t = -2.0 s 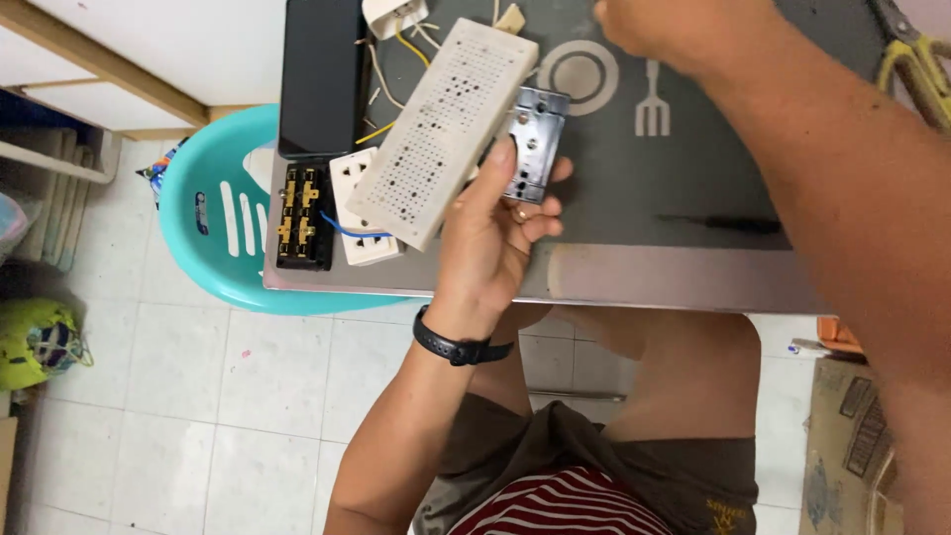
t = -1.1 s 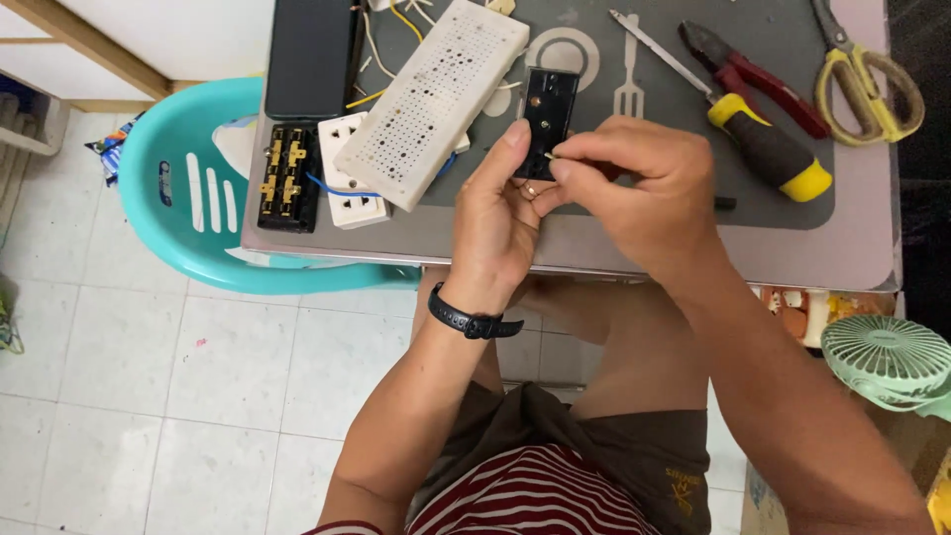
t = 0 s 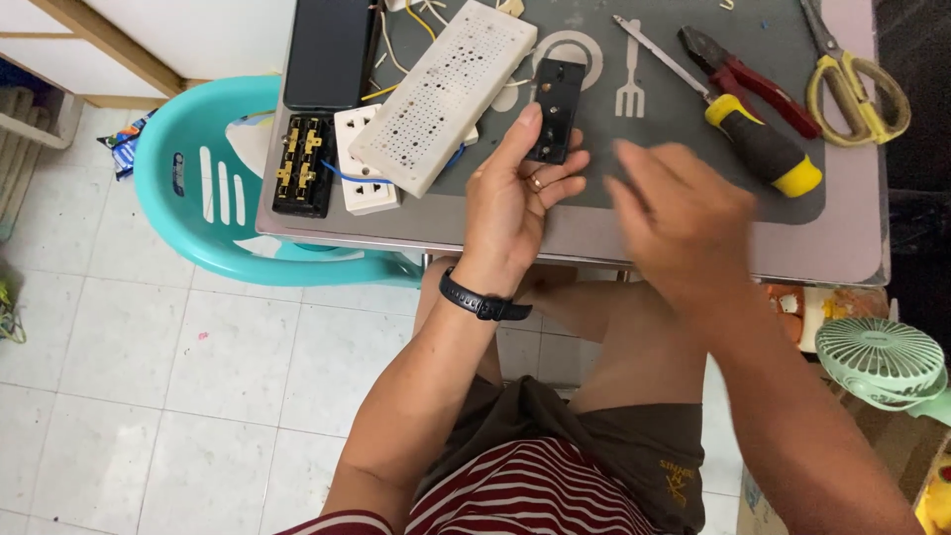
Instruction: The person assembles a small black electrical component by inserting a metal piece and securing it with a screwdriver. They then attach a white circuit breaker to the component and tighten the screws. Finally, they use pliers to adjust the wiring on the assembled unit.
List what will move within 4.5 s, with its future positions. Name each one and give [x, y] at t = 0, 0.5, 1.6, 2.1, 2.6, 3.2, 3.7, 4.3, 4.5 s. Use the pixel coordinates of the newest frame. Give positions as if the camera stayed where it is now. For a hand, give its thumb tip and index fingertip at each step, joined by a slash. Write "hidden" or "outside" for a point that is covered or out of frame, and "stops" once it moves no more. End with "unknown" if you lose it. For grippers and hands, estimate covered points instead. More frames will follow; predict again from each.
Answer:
black circuit breaker: [554, 110] [568, 110] [574, 113] [577, 120] [570, 114] [574, 116] [579, 118] [588, 123] [592, 129]
small black screwdriver: [696, 189] [686, 185] [607, 184] [619, 179] [612, 175] [620, 177] [652, 158] [648, 157] [659, 161]
left hand: [535, 113]/[560, 123] [550, 113]/[570, 120] [568, 122]/[554, 110] [569, 133]/[545, 115] [562, 125]/[544, 113] [571, 126]/[546, 113] [570, 129]/[548, 117] [587, 134]/[574, 112] [598, 146]/[584, 121]
right hand: [613, 178]/[617, 154] [684, 188]/[688, 179] [606, 183]/[621, 207] [599, 170]/[637, 193] [593, 177]/[629, 176] [594, 182]/[635, 176] [653, 161]/[653, 152] [641, 153]/[667, 171] [673, 157]/[666, 210]

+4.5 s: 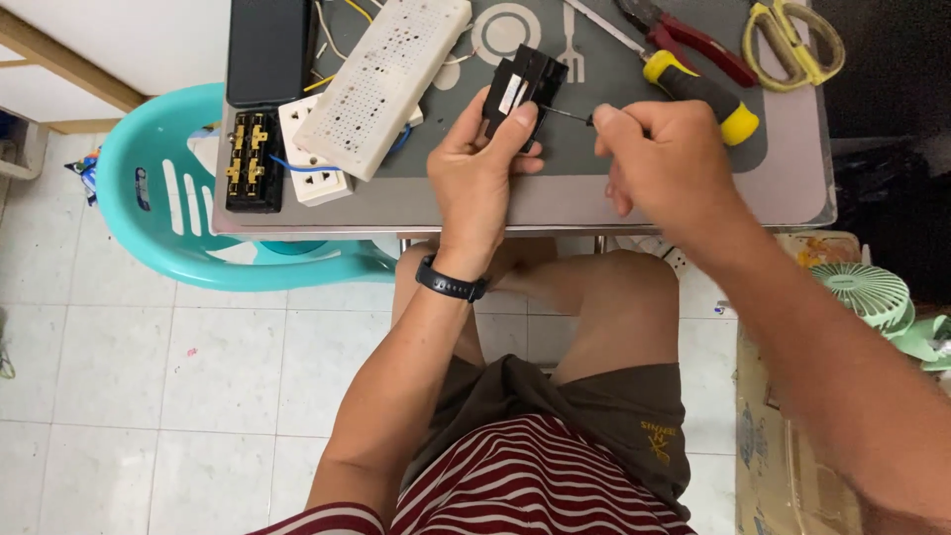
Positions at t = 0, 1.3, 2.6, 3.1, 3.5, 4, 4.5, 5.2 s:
black circuit breaker: [523, 95] [524, 105] [510, 89] [545, 120] [519, 147] [493, 120] [456, 118] [466, 131]
small black screwdriver: [591, 120] [573, 139] hidden [591, 187] [631, 151] [640, 114] stops
left hand: [529, 110]/[517, 88] [532, 126]/[516, 94] [514, 119]/[485, 76] [545, 151]/[503, 107] [528, 172]/[530, 118] [485, 103]/[485, 72] [458, 120]/[467, 95] [468, 128]/[479, 94]
right hand: [604, 114]/[603, 168] [577, 137]/[568, 168] [551, 163]/[532, 189] [560, 162]/[553, 163] [620, 137]/[616, 135] outside/[611, 15] unknown

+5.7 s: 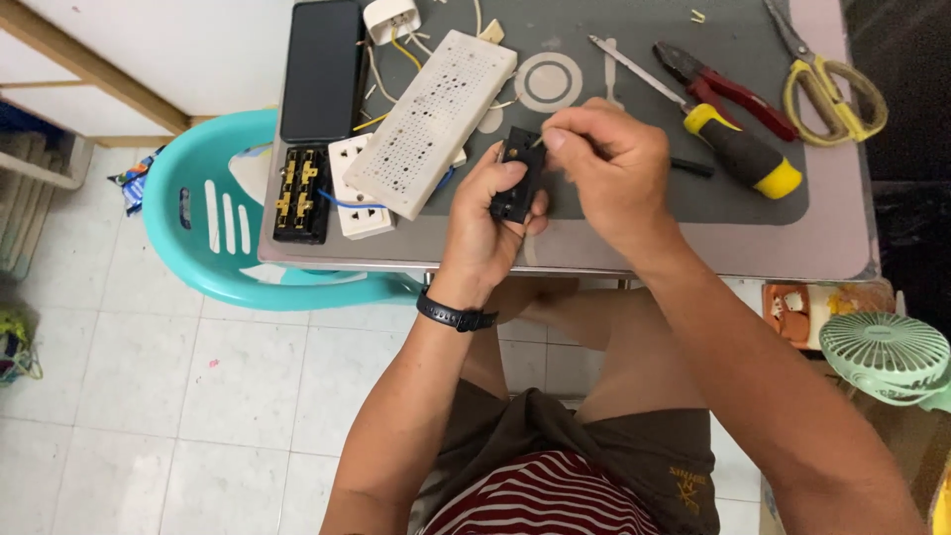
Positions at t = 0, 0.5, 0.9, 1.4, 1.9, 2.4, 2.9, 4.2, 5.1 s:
black circuit breaker: [519, 175] [516, 173] [518, 173] [526, 175] [537, 170] [542, 171] [527, 174] [544, 183] [540, 178]
small black screwdriver: [681, 163] [681, 163] [681, 163] [681, 163] [681, 163] [681, 163] [662, 163] [628, 188] [603, 176]
small metal screw: [538, 141] [532, 144] [532, 141] [540, 141] [548, 141] hidden hidden [554, 159] [555, 156]
left hand: [519, 168]/[529, 146] [518, 171]/[527, 146] [522, 168]/[532, 145] [529, 170]/[539, 151] [543, 165]/[560, 148] [547, 165]/[557, 156] [529, 150]/[543, 156] [545, 162]/[550, 144] [553, 179]/[542, 140]
right hand: [550, 129]/[544, 129] [548, 133]/[542, 134] [545, 129]/[538, 130] [548, 144]/[556, 129] [566, 141]/[554, 132] [564, 134]/[556, 141] [673, 175]/[675, 184] [617, 168]/[613, 182] [608, 173]/[616, 187]

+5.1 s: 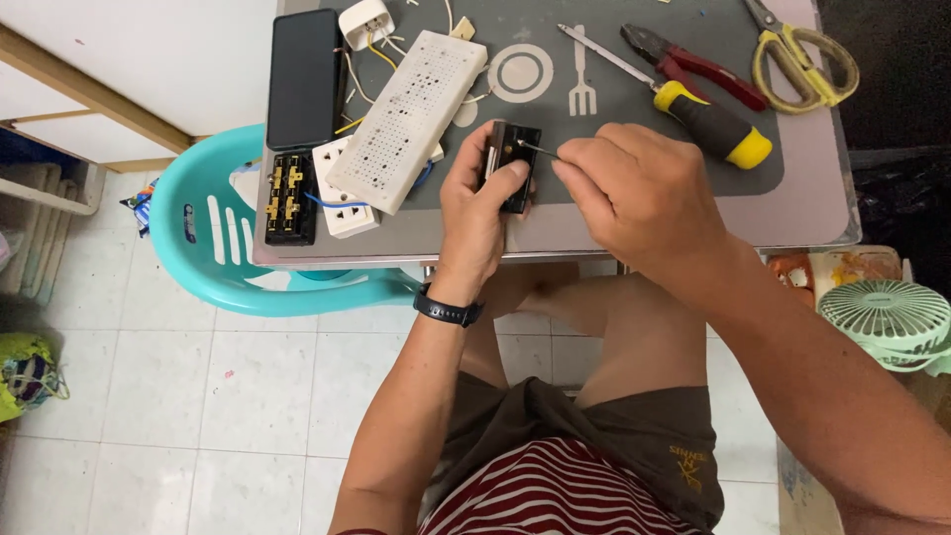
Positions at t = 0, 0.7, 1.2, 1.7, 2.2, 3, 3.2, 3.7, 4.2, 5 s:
black circuit breaker: [510, 165] [512, 160] [509, 158] [514, 160] [519, 164] [514, 164] [513, 161] [518, 151] [520, 140] [523, 116]
small black screwdriver: [562, 156] [596, 157] [602, 169] [608, 173] [620, 173] [613, 170] [600, 160] [614, 146] [616, 150] [641, 147]
small metal screw: [522, 143] [540, 145] [536, 142] [542, 150] [547, 155] [540, 148] [537, 145] [540, 136] [546, 122] [561, 134]
left hand: [521, 164]/[510, 128] [533, 177]/[513, 130] [530, 172]/[501, 121] [536, 176]/[509, 122] [540, 176]/[515, 125] [533, 171]/[510, 127] [534, 170]/[515, 131] [536, 157]/[524, 121] [540, 147]/[525, 110] [542, 125]/[528, 81]
right hand: [565, 152]/[574, 165] [583, 155]/[597, 163] [586, 159]/[595, 176] [594, 159]/[608, 195] [594, 154]/[597, 178] [591, 151]/[612, 185] [586, 148]/[607, 168] [602, 130]/[621, 166] [598, 134]/[605, 175] [633, 148]/[631, 136]

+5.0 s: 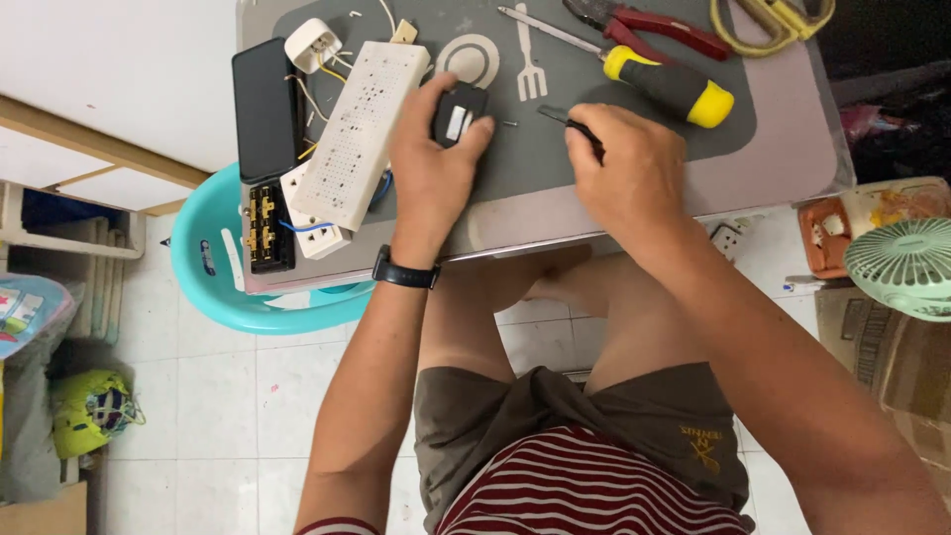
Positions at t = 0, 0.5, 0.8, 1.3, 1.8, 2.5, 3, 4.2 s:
black circuit breaker: [459, 114] [445, 145] [445, 145] [450, 145] [456, 154] [463, 154] [449, 152] [453, 149]
small black screwdriver: [578, 128] [567, 157] [551, 179] [514, 208] [489, 209] [469, 199] [454, 213] [460, 195]
small metal screw: hidden [441, 188] [441, 189] [446, 186] [454, 192] hidden hidden [463, 184]
left hand: [481, 120]/[457, 78] [409, 106]/[434, 92] [410, 109]/[429, 97] [411, 118]/[435, 98] [418, 127]/[443, 101] [428, 132]/[435, 120] [412, 131]/[428, 118] [414, 131]/[429, 116]
right hand: [577, 128]/[573, 116] [562, 163]/[564, 153] [556, 177]/[550, 174] [516, 202]/[512, 199] [488, 207]/[486, 203] [487, 197]/[466, 185] [456, 207]/[444, 199] [478, 184]/[453, 163]

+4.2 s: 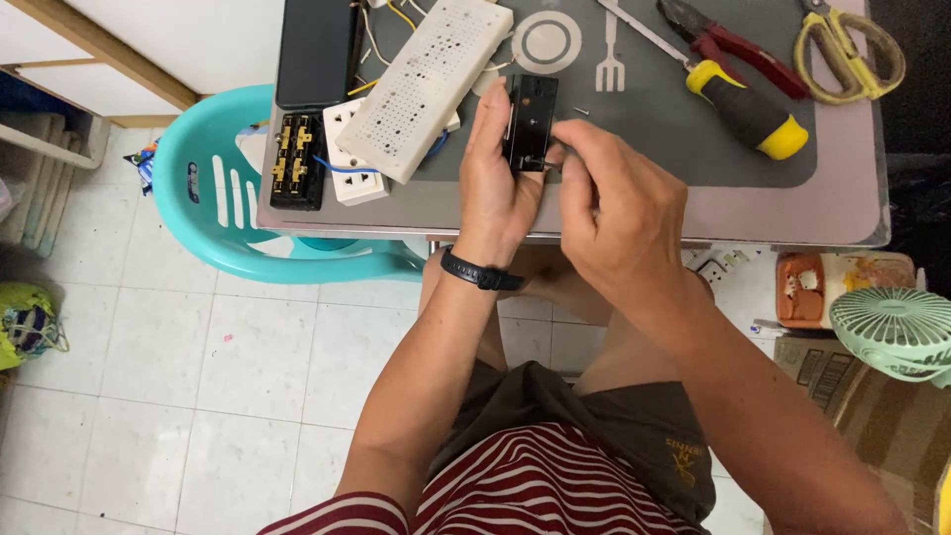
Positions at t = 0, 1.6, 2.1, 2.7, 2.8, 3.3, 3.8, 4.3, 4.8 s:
black circuit breaker: [530, 122] [525, 133] [547, 148] [538, 153] [535, 153] [538, 148] [541, 144] stops
small black screwdriver: [557, 166] hidden hidden [534, 30] [527, 34] [537, 30] [534, 27] [566, 9] [607, 143]
small metal screw: [530, 160] [515, 174] [526, 187] [523, 187] [520, 189] [523, 189] [528, 184] stops
left hand: [498, 93]/[513, 82] [498, 95]/[524, 84] [530, 115]/[552, 119] [514, 95]/[551, 136] [517, 97]/[549, 134] [515, 102]/[551, 139] [514, 103]/[546, 147] [512, 102]/[554, 100] [503, 100]/[549, 91]
right hand: [578, 160]/[562, 131] [808, 374]/[822, 360] [567, 48]/[562, 17] [546, 22]/[525, 38] [539, 21]/[518, 35] [540, 4]/[518, 15] [536, 8]/[517, 14] [572, 16]/[587, 7] [598, 139]/[591, 132]

